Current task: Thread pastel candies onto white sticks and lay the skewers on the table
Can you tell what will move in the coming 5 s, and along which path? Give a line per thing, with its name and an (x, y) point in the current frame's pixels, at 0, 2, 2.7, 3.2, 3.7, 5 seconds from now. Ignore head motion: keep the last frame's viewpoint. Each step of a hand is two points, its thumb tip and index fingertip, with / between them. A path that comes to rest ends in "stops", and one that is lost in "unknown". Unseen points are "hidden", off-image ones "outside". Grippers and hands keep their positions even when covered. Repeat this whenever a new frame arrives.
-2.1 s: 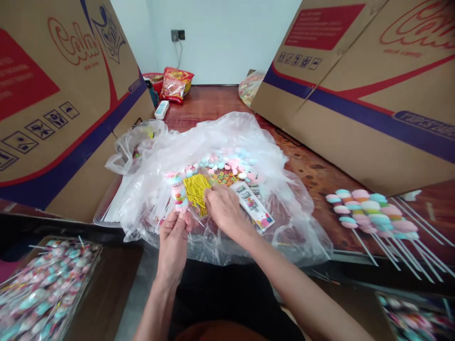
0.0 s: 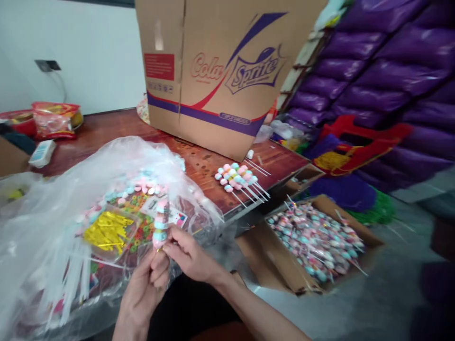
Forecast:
clear printed candy wrapper: hidden hidden (180, 212) (191, 213) (184, 213) (168, 216)
left hand: (163, 243)/(157, 251) (222, 222)/(222, 220) (183, 218)/(178, 224) (191, 210)/(187, 213) (179, 208)/(175, 213) (164, 213)/(162, 219)

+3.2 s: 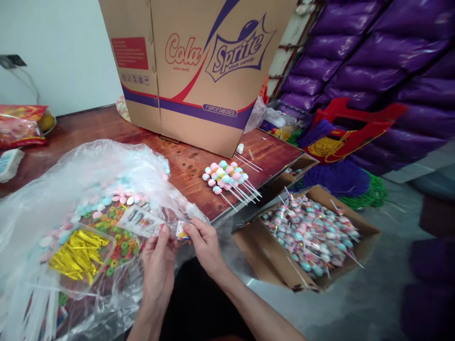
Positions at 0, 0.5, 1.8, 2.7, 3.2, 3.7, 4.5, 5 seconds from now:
pastel candy skewer with blue bottom candy: hidden hidden (181, 238) (169, 244) (164, 243) (145, 251) outside outside
clear printed candy wrapper: (168, 229) (161, 228) (143, 235) (152, 237) (160, 240) (145, 253) outside outside
left hand: (167, 227)/(165, 229) (154, 224)/(151, 229) (135, 233)/(137, 237) (148, 233)/(152, 235) (155, 237)/(161, 235) (146, 251)/(156, 245) outside outside/(13, 335)
right hand: (186, 223)/(193, 240) (229, 187)/(229, 190) (213, 244)/(209, 251) (199, 250)/(198, 262) (188, 253)/(183, 261) (164, 273)/(173, 292) (80, 278)/(84, 285) (80, 259)/(78, 266)

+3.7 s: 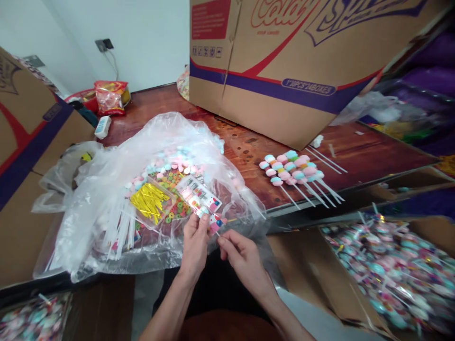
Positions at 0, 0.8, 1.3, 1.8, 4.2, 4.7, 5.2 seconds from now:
pastel candy skewer with blue bottom candy: (203, 213) (94, 223) (109, 214) (172, 204) (272, 238) (390, 246) hidden
clear printed candy wrapper: (203, 214) (93, 222) (109, 212) (171, 202) (272, 238) (391, 243) hidden
gold twist tie: hidden hidden (149, 195) (162, 222) hidden hidden hidden
left hand: (207, 213)/(212, 212) (109, 234)/(116, 233) (112, 229)/(120, 233) (169, 225)/(167, 230) (259, 233)/(260, 249) (272, 226)/(273, 225) (205, 197)/(205, 199)
right hand: (219, 236)/(224, 255) (152, 216)/(153, 222) (154, 203)/(151, 207) (170, 223)/(175, 230) (288, 243)/(279, 253) (378, 268)/(357, 266) (254, 199)/(253, 203)

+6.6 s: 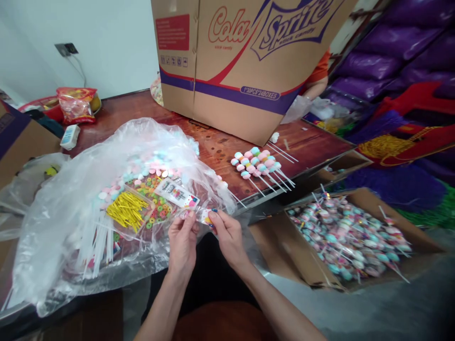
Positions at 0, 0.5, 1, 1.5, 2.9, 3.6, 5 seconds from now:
pastel candy skewer with white bottom candy: (220, 180) (220, 180) (220, 180) (223, 176) (204, 220) (195, 220) (179, 214)
clear printed candy wrapper: (196, 216) (197, 214) (205, 208) (182, 206) (174, 212) (182, 212) (179, 214)
left hand: (194, 213)/(190, 218) (192, 210)/(188, 214) (193, 205)/(191, 211) (174, 201)/(178, 208) (171, 207)/(172, 210) (188, 210)/(190, 210) (182, 214)/(187, 212)
right hand: (211, 212)/(214, 230) (218, 211)/(221, 227) (231, 195)/(233, 212) (237, 188)/(234, 193) (228, 231)/(225, 237) (221, 232)/(217, 239) (203, 234)/(203, 247)

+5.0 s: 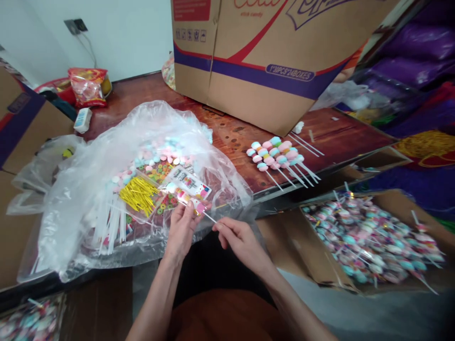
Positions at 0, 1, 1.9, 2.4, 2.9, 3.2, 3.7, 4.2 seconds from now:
pastel candy skewer with white bottom candy: (191, 202) (110, 217) (117, 203) (167, 196) (169, 197) (181, 197) (178, 195) (190, 190)
clear printed candy wrapper: (191, 202) (112, 216) (119, 201) (169, 193) (171, 194) (182, 194) (179, 193) (190, 188)
gold twist tie: hidden hidden (139, 205) (159, 216) (171, 220) (177, 220) (186, 220) (198, 217)
left hand: (194, 202)/(199, 201) (119, 225)/(132, 216) (126, 219)/(130, 225) (162, 219)/(164, 225) (166, 220)/(169, 223) (179, 213)/(180, 218) (179, 211)/(182, 217) (194, 211)/(192, 213)
right hand: (215, 223)/(213, 236) (138, 232)/(152, 247) (141, 209)/(144, 212) (163, 218)/(175, 221) (175, 218)/(180, 223) (184, 215)/(181, 215) (187, 212)/(188, 219) (199, 215)/(190, 216)

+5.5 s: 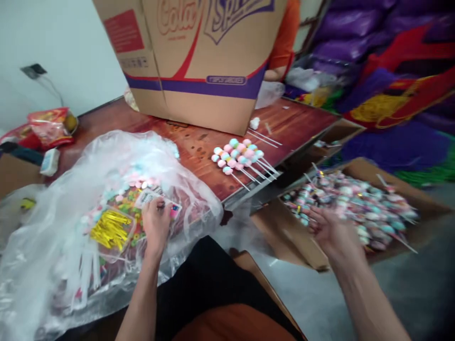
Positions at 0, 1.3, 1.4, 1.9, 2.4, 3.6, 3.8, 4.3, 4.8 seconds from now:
pastel candy skewer with blue top candy: hidden hidden hidden hidden hidden (137, 235) (139, 233) (141, 237) (149, 220)
clear printed candy wrapper: (156, 203) (161, 230) (163, 230) (175, 222) (159, 221) (141, 239) (139, 238) (129, 234) (144, 227)
left hand: (170, 202)/(167, 200) (160, 227)/(159, 232) (159, 230)/(161, 235) (165, 221)/(165, 223) (150, 216)/(153, 222) (150, 238)/(157, 235) (145, 241)/(155, 237) (134, 235)/(140, 234) (149, 231)/(155, 231)

